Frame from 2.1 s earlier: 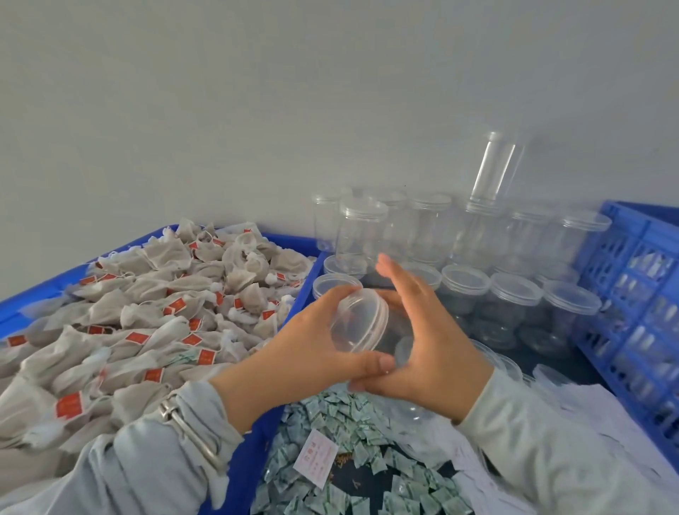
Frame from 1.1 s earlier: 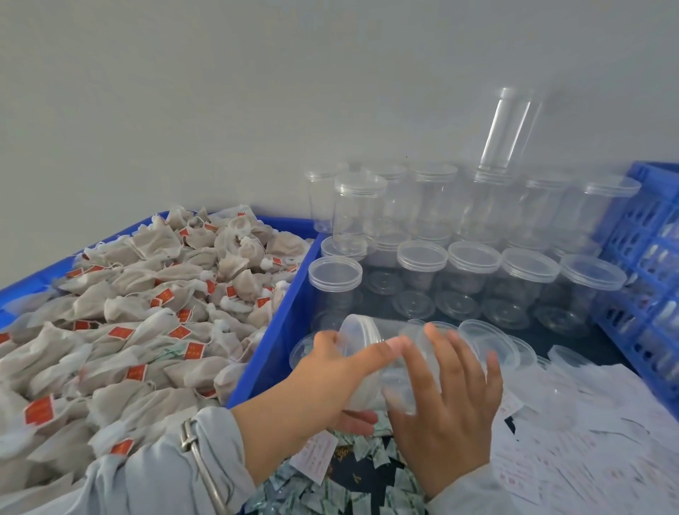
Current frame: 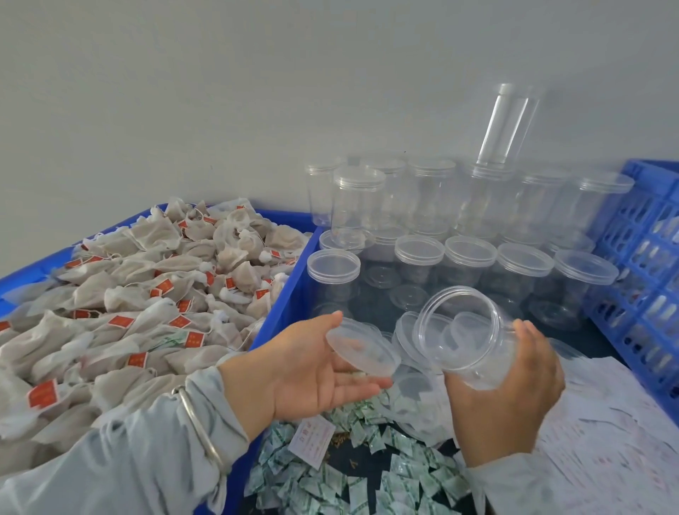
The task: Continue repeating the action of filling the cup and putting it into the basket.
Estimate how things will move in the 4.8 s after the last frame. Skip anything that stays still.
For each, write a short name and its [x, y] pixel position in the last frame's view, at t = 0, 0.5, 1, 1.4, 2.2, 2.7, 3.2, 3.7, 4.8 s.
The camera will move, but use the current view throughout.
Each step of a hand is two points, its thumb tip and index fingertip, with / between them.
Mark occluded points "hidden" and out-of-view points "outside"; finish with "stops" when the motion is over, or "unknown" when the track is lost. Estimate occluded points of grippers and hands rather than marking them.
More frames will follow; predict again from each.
clear plastic jar: [474, 343] [455, 347] [390, 372] [319, 406] [334, 403] stops
clear plastic lid: [363, 348] [372, 327] [367, 329] stops
tea bag with red tag: hidden hidden hidden hidden [240, 272] [327, 335] [332, 388] [342, 434] [343, 436]
left hand: [347, 315]/[376, 352] [359, 326]/[346, 325] [223, 255]/[245, 242] [228, 327]/[235, 308] [238, 258]/[234, 262] [324, 326]/[332, 305] [322, 342]/[336, 321] [227, 304]/[248, 300] [301, 297]/[307, 297]
right hand: [445, 370]/[510, 318] [415, 375]/[491, 320] [336, 443]/[403, 339] [289, 474]/[344, 376] [307, 488]/[340, 386] [311, 471]/[337, 380] [311, 472]/[341, 380] [311, 474]/[348, 381] [306, 466]/[348, 391]

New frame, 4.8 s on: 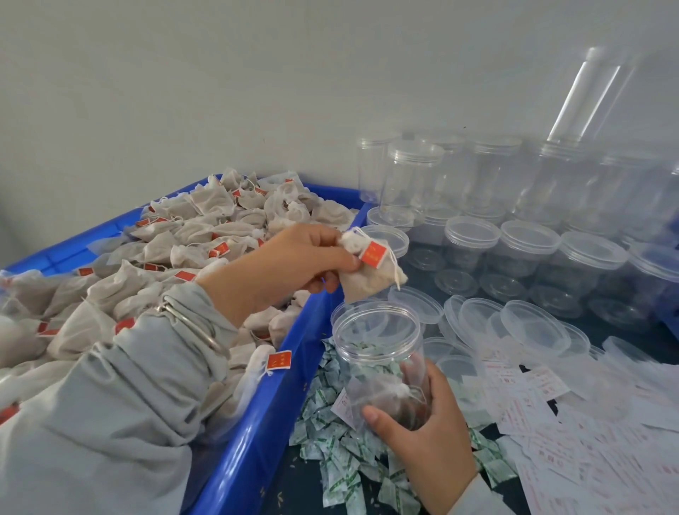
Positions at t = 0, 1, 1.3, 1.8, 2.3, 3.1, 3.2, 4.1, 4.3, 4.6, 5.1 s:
tea bag with red tag: [369, 269] [390, 386] [391, 386] [389, 387] [389, 390] hidden hidden hidden hidden hidden hidden
tea bag with red tag: hidden hidden [282, 286] [297, 259] [365, 324] [378, 394] [378, 394] [377, 394] [380, 394] [380, 397] hidden
tea bag with red tag: hidden hidden hidden hidden hidden [276, 284] [276, 284] [303, 250] [340, 271] [365, 333] [378, 368]
left hand: [356, 265]/[360, 266] [274, 270]/[279, 254] [264, 293]/[273, 275] [298, 241]/[280, 254] [383, 310]/[378, 309] [255, 244]/[265, 245] [244, 260]/[258, 252] [289, 244]/[292, 243] [341, 248]/[339, 257] [379, 310]/[374, 314] [358, 270]/[368, 280]

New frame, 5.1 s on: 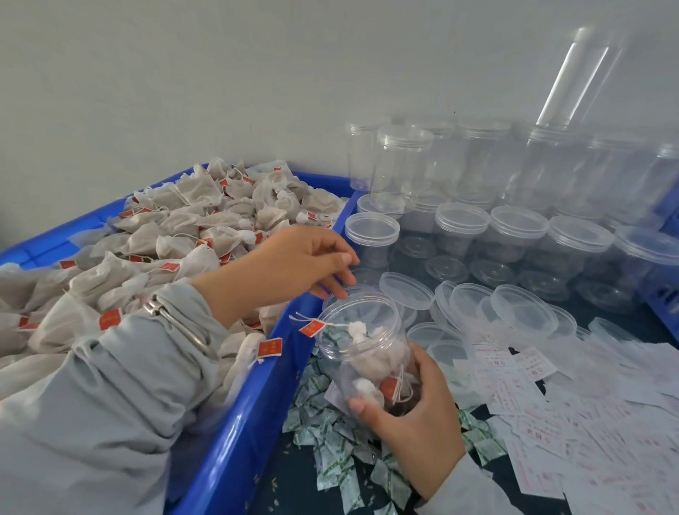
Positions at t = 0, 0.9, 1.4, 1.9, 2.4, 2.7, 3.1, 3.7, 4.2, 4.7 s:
clear plastic jar: [369, 357] [371, 355] [371, 356] [374, 354] [377, 360] [381, 358] [411, 347] [368, 279] [371, 292] [381, 305]
tea bag with red tag: [369, 354] [372, 352] [373, 353] [376, 350] [381, 371] [383, 379] hidden hidden hidden hidden
tea bag with red tag: hidden [226, 227] [235, 224] [333, 262] [383, 328] [385, 350] [420, 344] [365, 266] [369, 276] [376, 292]
small green-white sachet: hidden hidden hidden hidden hidden hidden hidden [368, 397] [415, 370] [475, 326]
left hand: [348, 256]/[358, 266] [237, 267]/[240, 237] [243, 244]/[229, 234] [326, 249]/[342, 248] [379, 323]/[392, 327] [366, 310]/[359, 329] [419, 320]/[411, 255] [409, 293]/[364, 218] [404, 299]/[373, 236] [413, 336]/[384, 250]
right hand: [344, 416]/[383, 342] [347, 417]/[385, 340] [351, 418]/[388, 341] [345, 410]/[384, 342] [345, 416]/[391, 342] [349, 421]/[401, 341] [384, 390]/[404, 330] [342, 420]/[342, 385] [390, 367]/[402, 380] [496, 263]/[501, 339]

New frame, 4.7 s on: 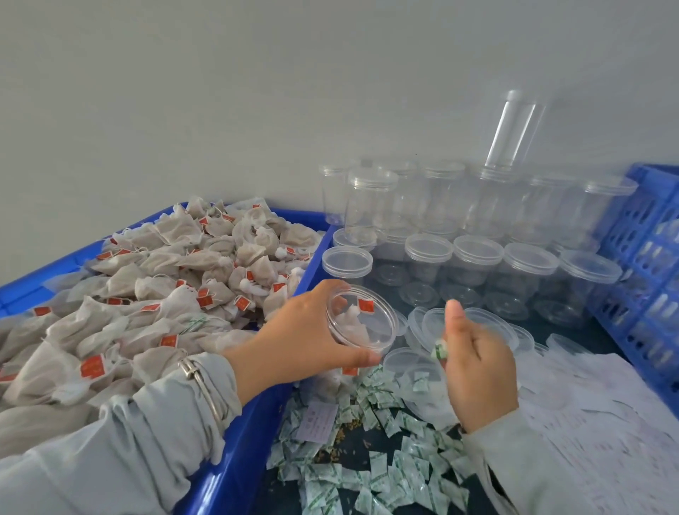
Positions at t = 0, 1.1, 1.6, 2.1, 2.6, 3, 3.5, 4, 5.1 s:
clear plastic jar: [356, 336] [391, 363] [384, 357] [349, 313] [335, 306] [337, 312] [341, 318] [357, 332] [508, 319]
tea bag with red tag: [352, 324] [392, 342] [385, 336] [348, 296] [332, 293] [333, 296] [339, 304] hidden hidden
white paper slip with red print: [316, 420] [316, 420] [316, 420] [316, 420] [322, 425] [326, 432] [436, 326] [362, 316] hidden
left hand: [386, 363]/[358, 283] [420, 381]/[394, 300] [420, 369]/[383, 290] [382, 310]/[340, 258] [365, 305]/[323, 255] [369, 310]/[325, 255] [378, 327]/[335, 262] [385, 353]/[359, 274] [540, 322]/[481, 243]
right hand: [452, 294]/[463, 361] [502, 389]/[511, 378] [505, 380]/[511, 373] [473, 378]/[469, 376] [336, 486]/[332, 466] [306, 455]/[323, 406] [424, 314]/[423, 343] [392, 277]/[393, 264] [527, 314]/[510, 290]

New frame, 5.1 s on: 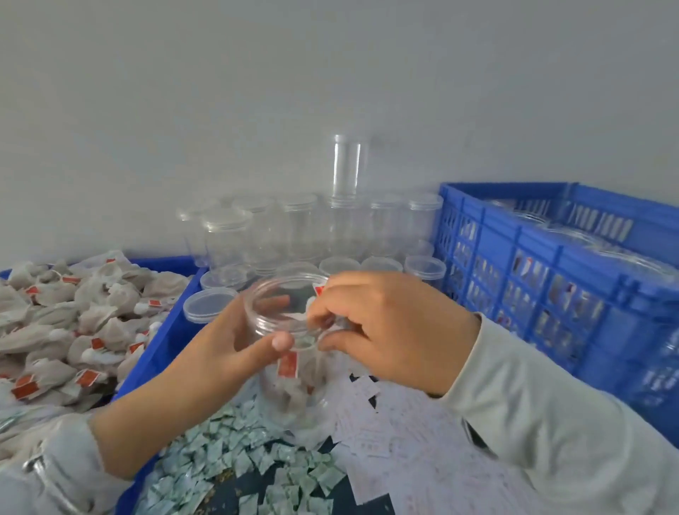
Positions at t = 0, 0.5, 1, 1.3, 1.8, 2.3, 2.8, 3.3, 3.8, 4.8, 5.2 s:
clear plastic jar: [292, 345] [583, 130] hidden hidden hidden outside outside hidden hidden hidden hidden
clear plastic jar: [349, 167] [349, 167] [349, 167] [349, 167] [349, 167] [349, 167] [349, 167] [349, 167] [355, 165] [301, 374] [310, 379]
clear plastic lid: [350, 138] [350, 138] [350, 138] [350, 138] [350, 138] [350, 138] [350, 138] [350, 138] [356, 137] [274, 354] [291, 357]
left hand: [289, 348]/[290, 278] [411, 380]/[412, 350] unknown
right hand: [310, 336]/[301, 318] [617, 104]/[618, 81] unknown

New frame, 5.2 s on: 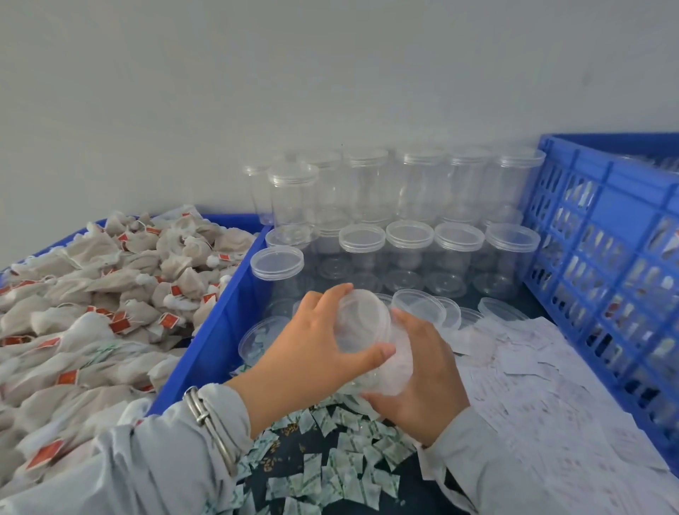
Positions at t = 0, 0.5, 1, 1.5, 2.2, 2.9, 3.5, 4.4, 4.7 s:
clear plastic jar: [380, 348] [382, 348] [399, 341] [440, 311] [427, 315] [414, 319] [306, 379] [320, 369] [313, 372]
clear plastic lid: [362, 323] [351, 336] [350, 357] [317, 317] [315, 323] [314, 309] stops
tea bag with red tag: hidden hidden hidden hidden hidden hidden hidden [195, 333] [173, 316]
left hand: [396, 353]/[360, 279] [389, 332]/[342, 305] [365, 312]/[367, 346] [310, 285]/[336, 323] [306, 320]/[301, 318] [275, 290]/[276, 271] [181, 329]/[198, 296] [194, 335]/[185, 338] [168, 298]/[159, 303]
right hand: [355, 390]/[383, 310] [380, 371]/[400, 310] [402, 348]/[402, 311] [420, 340]/[479, 290] [397, 350]/[461, 295] [378, 363]/[440, 294] [261, 474]/[320, 335] [274, 457]/[328, 341] [273, 455]/[327, 345]

